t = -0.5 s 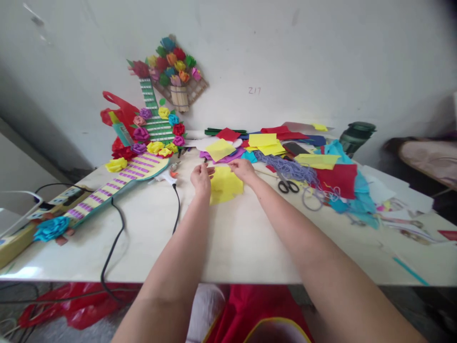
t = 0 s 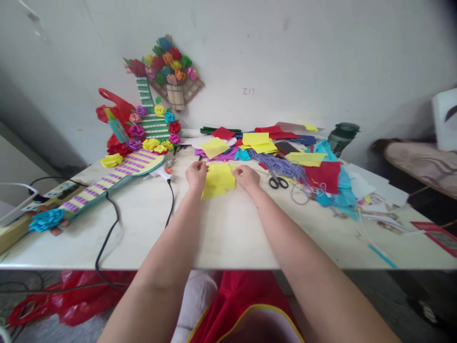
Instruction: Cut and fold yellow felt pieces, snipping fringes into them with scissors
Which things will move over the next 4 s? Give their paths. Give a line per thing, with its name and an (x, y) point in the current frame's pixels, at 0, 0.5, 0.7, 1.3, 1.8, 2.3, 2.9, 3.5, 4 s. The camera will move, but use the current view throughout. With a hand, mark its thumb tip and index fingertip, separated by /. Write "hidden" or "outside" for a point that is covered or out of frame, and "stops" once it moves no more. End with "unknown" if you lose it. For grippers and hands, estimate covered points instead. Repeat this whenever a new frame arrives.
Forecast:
yellow felt square: (220, 176) (222, 167) (223, 167) (225, 173) (227, 175) (227, 186) (229, 189) stops
left hand: (205, 162)/(206, 164) (202, 159)/(202, 166) (204, 156)/(205, 163) (215, 165)/(209, 167) (216, 167)/(212, 167) (218, 168)/(217, 169) (224, 178)/(218, 178) (220, 176)/(222, 171) (221, 177)/(222, 175)
right hand: (233, 171)/(235, 171) (237, 165)/(238, 168) (239, 163)/(241, 164) (239, 161)/(235, 163) (235, 166)/(237, 169) (233, 175)/(235, 175) (234, 179)/(234, 174) (236, 177)/(233, 172) (237, 171)/(236, 174)

